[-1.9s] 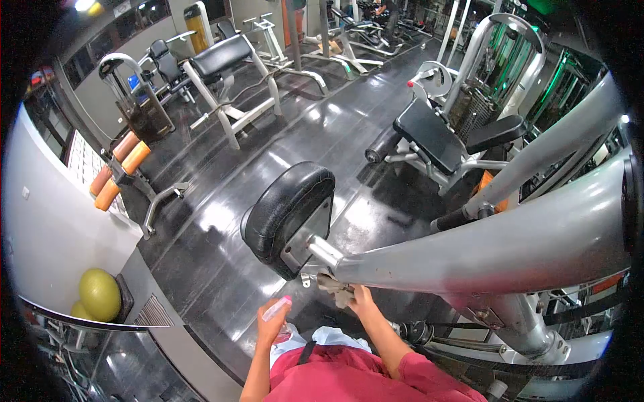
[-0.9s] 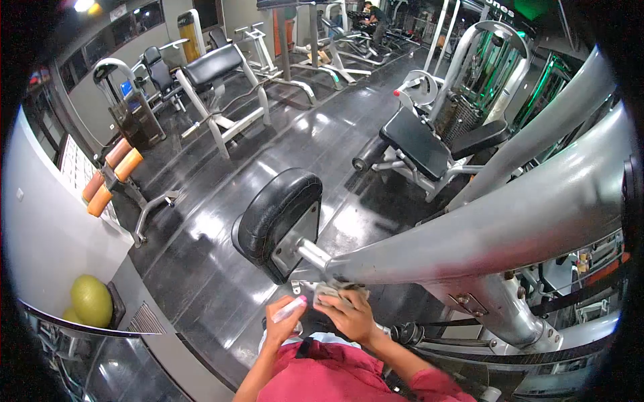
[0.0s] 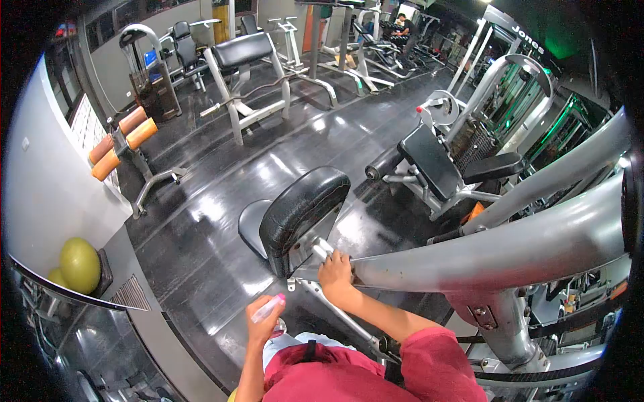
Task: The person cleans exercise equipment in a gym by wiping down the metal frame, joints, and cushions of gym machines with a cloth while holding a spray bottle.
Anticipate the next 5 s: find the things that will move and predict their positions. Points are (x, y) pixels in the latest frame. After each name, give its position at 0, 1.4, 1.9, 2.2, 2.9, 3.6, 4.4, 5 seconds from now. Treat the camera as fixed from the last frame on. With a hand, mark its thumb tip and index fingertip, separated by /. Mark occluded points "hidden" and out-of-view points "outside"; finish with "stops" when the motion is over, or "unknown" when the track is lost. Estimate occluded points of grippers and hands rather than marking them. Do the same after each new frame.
clear spray bottle with pink nozzle: (271, 314) (252, 317) (263, 306) (272, 307) (279, 302) (294, 299) (317, 301) (272, 300)
gray-beige cleaning cloth: (336, 259) (345, 270) (348, 290) (326, 313) (345, 299) (346, 301) (359, 309) (360, 256)
left hand: (282, 300)/(281, 306) (268, 308)/(266, 312) (280, 298)/(277, 304) (288, 300)/(285, 303) (297, 295)/(293, 299) (311, 293)/(306, 297) (338, 295)/(333, 295) (289, 290)/(286, 296)
right hand: (327, 273)/(328, 267) (347, 289)/(347, 287) (332, 302)/(330, 296) (337, 298)/(330, 299) (373, 290)/(378, 286) (364, 294)/(375, 295) (345, 315)/(355, 304) (349, 280)/(351, 269)

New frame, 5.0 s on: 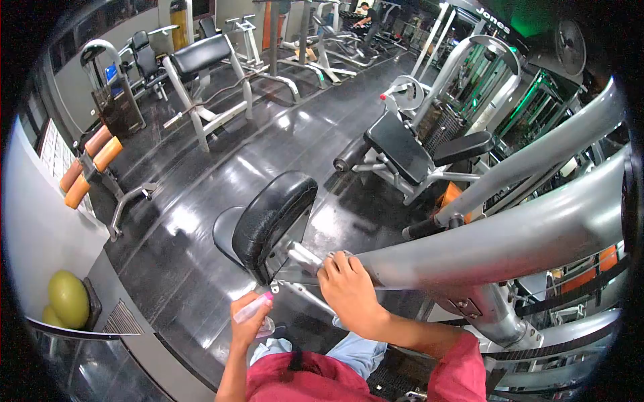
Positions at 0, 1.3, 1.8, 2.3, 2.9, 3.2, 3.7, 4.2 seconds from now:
clear spray bottle with pink nozzle: (256, 313) (254, 318) (258, 309) (253, 310) (255, 308) (257, 308) (274, 306) (287, 308)
gray-beige cleaning cloth: (335, 258) (341, 279) (319, 264) (330, 282) (299, 320) (321, 316) (349, 304) (354, 303)
left hand: (271, 300)/(269, 307) (269, 307)/(266, 312) (272, 298)/(271, 304) (268, 300)/(266, 303) (271, 297)/(269, 300) (273, 299)/(271, 303) (291, 298)/(286, 303) (305, 302)/(298, 306)
right hand: (328, 284)/(329, 272) (338, 267)/(339, 255) (319, 282)/(318, 272) (332, 300)/(334, 297) (299, 318)/(290, 306) (329, 305)/(320, 300) (374, 290)/(370, 284) (338, 293)/(364, 296)

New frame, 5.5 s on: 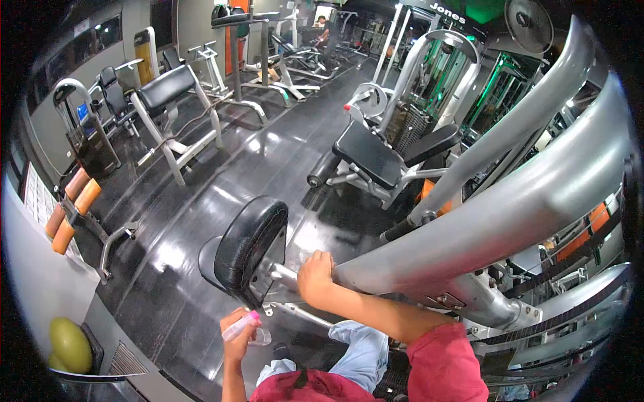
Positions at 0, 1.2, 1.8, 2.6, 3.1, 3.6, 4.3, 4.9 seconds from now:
clear spray bottle with pink nozzle: (245, 329) (248, 339) (256, 347) (257, 334) (268, 332) (265, 327) (277, 324) (279, 325)
gray-beige cleaning cloth: hidden (334, 279) (343, 270) (360, 288) (305, 346) (337, 319) (354, 314) (368, 312)
left hand: (256, 319)/(258, 323) (262, 329)/(261, 334) (272, 338)/(270, 341) (272, 325)/(270, 329) (283, 325)/(280, 328) (280, 319)/(278, 324) (292, 317)/(288, 321) (295, 318)/(292, 322)
right hand: (301, 277)/(301, 269) (342, 280)/(344, 269) (357, 265)/(358, 256) (356, 321)/(358, 310) (311, 338)/(309, 330) (338, 304)/(338, 306) (352, 307)/(375, 308) (345, 305)/(355, 307)

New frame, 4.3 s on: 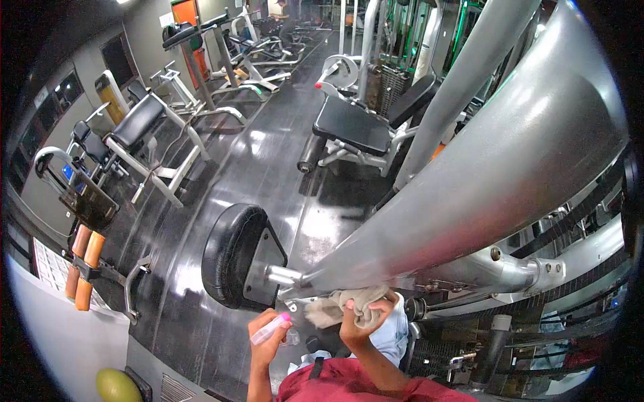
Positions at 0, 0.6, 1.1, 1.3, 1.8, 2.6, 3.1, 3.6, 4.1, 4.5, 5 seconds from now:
clear spray bottle with pink nozzle: (276, 331) (277, 331) (261, 326) (259, 324) (240, 332) (246, 336) (252, 337) (256, 325) (258, 319) (263, 299) (263, 304)
gray-beige cleaning cloth: (348, 308) (360, 304) (361, 287) (328, 290) (315, 243) (349, 211) (342, 249) (328, 262) (323, 261) (355, 239) (386, 261)
left hand: (289, 320)/(288, 324) (290, 321)/(290, 326) (278, 316)/(275, 319) (272, 314)/(272, 318) (248, 318)/(254, 322) (258, 323)/(263, 326) (266, 324)/(270, 328) (268, 313)/(275, 315) (275, 306)/(278, 310) (278, 284)/(284, 289) (279, 287)/(284, 292)
right hand: (345, 300)/(370, 298) (336, 301)/(343, 303) (343, 302)/(340, 298) (326, 306)/(314, 298) (295, 276)/(290, 262) (327, 251)/(333, 240) (347, 251)/(352, 238) (334, 276)/(338, 264) (327, 250)/(333, 240) (341, 264)/(347, 249) (379, 275)/(389, 262)

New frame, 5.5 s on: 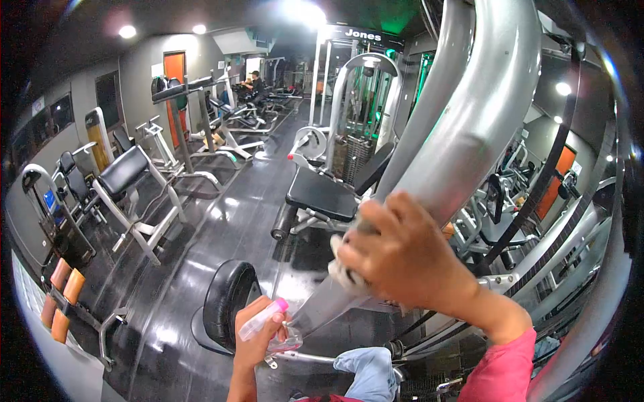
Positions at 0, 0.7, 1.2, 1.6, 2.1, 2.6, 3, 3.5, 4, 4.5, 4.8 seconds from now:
clear spray bottle with pink nozzle: (269, 326) (276, 319) (274, 311) (275, 298) (291, 273) (288, 276) (299, 270) (294, 268) (288, 263) (284, 248) (377, 185)
gray-beige cleaning cloth: (348, 261) (371, 245) (365, 255) (336, 254) (356, 264) (345, 240) (417, 174) (435, 188) (390, 200) (379, 223) (480, 146)
left hand: (281, 310)/(286, 317) (289, 298)/(294, 309) (286, 295)/(291, 300) (283, 274)/(289, 283) (302, 238)/(310, 250) (298, 243)/(308, 252) (308, 230)/(320, 247) (318, 236)/(316, 244) (307, 218)/(312, 231) (312, 186)/(317, 205) (422, 112)/(418, 141)
right hand: (351, 273)/(349, 260) (366, 248)/(373, 236) (367, 268)/(366, 254) (344, 256)/(353, 245) (355, 270)/(360, 257) (354, 241)/(366, 227) (419, 184)/(424, 168) (437, 210)/(435, 204) (402, 217)/(399, 198) (393, 213)/(399, 200) (475, 162)/(491, 141)

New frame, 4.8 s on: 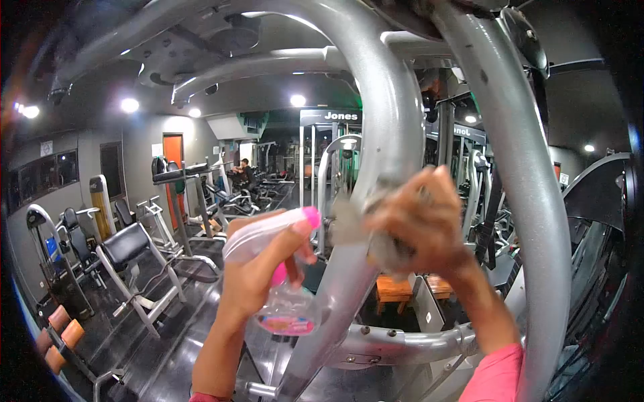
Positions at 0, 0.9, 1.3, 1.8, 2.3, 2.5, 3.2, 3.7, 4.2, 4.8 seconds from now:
clear spray bottle with pink nozzle: (280, 271) (258, 280) (278, 294) (260, 312) (245, 336) (242, 343) (245, 369) (252, 382) (293, 382) (306, 377)
gray-beige cleaning cloth: (374, 229) (369, 181) (362, 255) (386, 267) (382, 269) (331, 335) (331, 313) (336, 357) (341, 372) (385, 357)
left hand: (300, 226)/(311, 240) (277, 233)/(286, 251) (301, 253)/(306, 273) (268, 273)/(279, 287) (246, 299)/(256, 312) (245, 308)/(255, 321) (257, 343)/(262, 353) (266, 358)/(269, 370) (315, 366)/(308, 376) (328, 362)/(318, 373)
right hand: (376, 241)/(379, 224) (368, 196)/(367, 170) (369, 262)/(364, 260) (387, 256)/(404, 230) (372, 267)/(386, 255) (348, 326)/(336, 330) (348, 319)/(346, 318) (340, 358)/(339, 353) (355, 377)/(345, 360) (383, 365)/(379, 348)

